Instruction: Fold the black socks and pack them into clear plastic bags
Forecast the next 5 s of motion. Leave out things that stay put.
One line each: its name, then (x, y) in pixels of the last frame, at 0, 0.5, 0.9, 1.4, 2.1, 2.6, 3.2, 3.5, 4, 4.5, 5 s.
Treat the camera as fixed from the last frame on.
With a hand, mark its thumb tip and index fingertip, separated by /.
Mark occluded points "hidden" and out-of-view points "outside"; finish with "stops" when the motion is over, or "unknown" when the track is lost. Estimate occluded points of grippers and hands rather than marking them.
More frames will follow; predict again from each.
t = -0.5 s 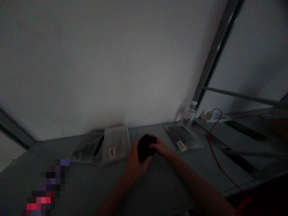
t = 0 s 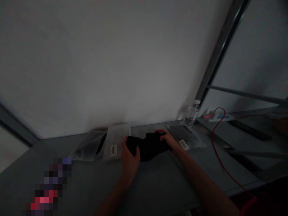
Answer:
black sock: (148, 146) (143, 149) (148, 141) (152, 158) (151, 162) (142, 152) (141, 156) (142, 162) (148, 171) (146, 168) (146, 161)
left hand: (136, 145)/(127, 136) (134, 148)/(138, 144) (127, 146)/(128, 141) (140, 150)/(140, 149) (143, 161)/(148, 158) (126, 158)/(134, 147) (122, 142)/(125, 138) (121, 141)/(123, 138) (147, 163)/(149, 152) (137, 154)/(142, 148) (133, 144)/(136, 140)
right hand: (161, 141)/(155, 132) (150, 151)/(147, 137) (170, 128)/(170, 124) (162, 129)/(164, 126) (149, 149)/(150, 148) (149, 151)/(151, 152) (157, 144)/(151, 135) (159, 142)/(156, 141) (165, 165)/(153, 143) (158, 155)/(153, 141) (159, 132)/(161, 127)

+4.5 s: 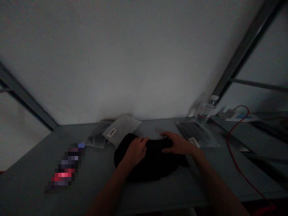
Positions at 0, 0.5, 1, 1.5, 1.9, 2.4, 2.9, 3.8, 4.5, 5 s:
black sock: (152, 160) (153, 154) (154, 157) (155, 158) (156, 156) (153, 167) (153, 171) (156, 171) (157, 182) (158, 179)
left hand: (144, 146)/(150, 141) (140, 136)/(144, 132) (148, 155)/(148, 151) (149, 156)/(150, 150) (147, 191)/(151, 156) (132, 213)/(138, 191) (126, 198)/(129, 191) (128, 165)/(124, 153) (117, 196)/(125, 185) (151, 160)/(159, 156)
right hand: (166, 149)/(161, 135) (168, 127)/(170, 122) (165, 152)/(165, 148) (174, 172)/(169, 159) (178, 169)/(169, 152) (191, 207)/(182, 183) (196, 180)/(193, 177) (177, 157)/(166, 142) (199, 180)/(185, 172) (198, 177)/(186, 168)

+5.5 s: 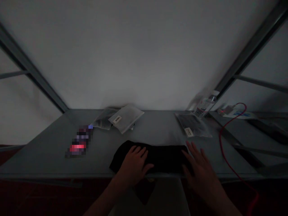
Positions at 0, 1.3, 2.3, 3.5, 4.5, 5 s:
black sock: (155, 158) (148, 160) (155, 151) (155, 148) (153, 157) (154, 157)
left hand: (152, 164)/(149, 153) (119, 173)/(127, 165) (152, 182)/(160, 176) (151, 154)/(153, 150) (144, 182)/(153, 166) (146, 169)/(147, 165)
right hand: (184, 163)/(179, 152) (148, 169)/(145, 154) (158, 163)/(152, 159) (165, 154)/(163, 156) (162, 196)/(156, 165) (165, 193)/(164, 159)

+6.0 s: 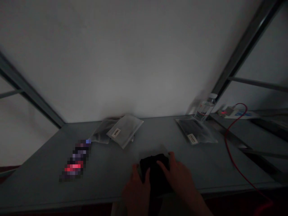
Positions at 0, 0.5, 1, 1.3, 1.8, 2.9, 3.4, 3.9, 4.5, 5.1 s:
black sock: (156, 172) (162, 168) (156, 137) (158, 140) (166, 144) (156, 142) (156, 143) (150, 132) (145, 125) (145, 126)
clear plastic bag with label: (125, 130) (125, 130) (125, 128) (135, 131) (143, 139) (154, 142) (158, 144) (150, 133) (145, 126) (145, 128)
clear plastic bag with label: (196, 131) (196, 131) (196, 131) (196, 131) (196, 131) (196, 131) (196, 131) (198, 130) (176, 133) (168, 149)
black sock: (194, 128) (194, 128) (194, 128) (194, 128) (194, 128) (194, 128) (194, 128) (195, 128) (177, 131) (167, 147)
left hand: (145, 169)/(137, 167) (151, 155)/(155, 147) (131, 133)/(128, 132) (144, 136)/(144, 138) (154, 141)/(154, 144) (143, 132)/(141, 131) (151, 136)/(148, 137) (144, 128)/(139, 123) (152, 133)/(153, 128) (155, 133)/(156, 130)
right hand: (160, 161)/(169, 154) (158, 165)/(153, 149) (157, 133)/(157, 131) (158, 136)/(156, 133) (161, 138)/(161, 139) (159, 135)/(156, 134) (158, 134)/(156, 135) (185, 121)/(185, 118) (177, 129)/(184, 124) (169, 141)/(164, 134)

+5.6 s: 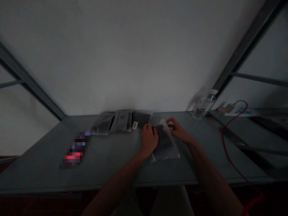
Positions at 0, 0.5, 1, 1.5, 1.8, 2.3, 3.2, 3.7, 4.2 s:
clear plastic bag with label: (165, 142) (163, 144) (167, 138) (127, 143) (110, 143) stops
black sock: (164, 140) (164, 144) (167, 137) (162, 136) (163, 146) (170, 153) (175, 150) (178, 151) (171, 152)
left hand: (154, 129)/(154, 126) (154, 130)/(147, 135) (153, 124)/(156, 131) (117, 130)/(118, 134) (102, 134)/(96, 131) (171, 167)/(165, 149) (168, 167)/(165, 152) (160, 160)/(164, 156) (143, 163)/(141, 149)
right hand: (164, 130)/(166, 123) (162, 136)/(163, 135) (165, 130)/(163, 126) (162, 132)/(159, 129) (160, 138)/(161, 136) (178, 138)/(166, 141) (172, 153)/(168, 142) (175, 153)/(172, 142) (177, 155)/(175, 142)

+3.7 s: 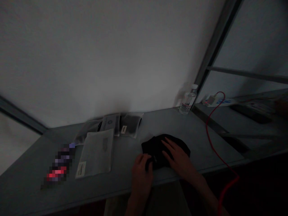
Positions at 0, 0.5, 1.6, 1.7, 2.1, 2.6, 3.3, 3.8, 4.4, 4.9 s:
black sock: (164, 151) (156, 154) (156, 157) (157, 152) (157, 147) (156, 156) (159, 157) (159, 164) (158, 166) (155, 158)
left hand: (148, 162)/(152, 157) (132, 168)/(128, 155) (140, 175)/(140, 157) (141, 168)/(141, 152) (137, 163)/(140, 159) (139, 200)/(138, 177) (145, 170)/(151, 158) (143, 181)/(153, 168) (137, 203)/(147, 195) (130, 173)/(130, 173)
right hand: (163, 152)/(161, 141) (165, 154)/(162, 141) (165, 174)/(163, 153) (164, 165)/(163, 147) (169, 160)/(163, 159) (183, 168)/(175, 156) (183, 165)/(178, 160) (187, 180)/(177, 163) (188, 183)/(169, 170) (167, 160)/(169, 163)

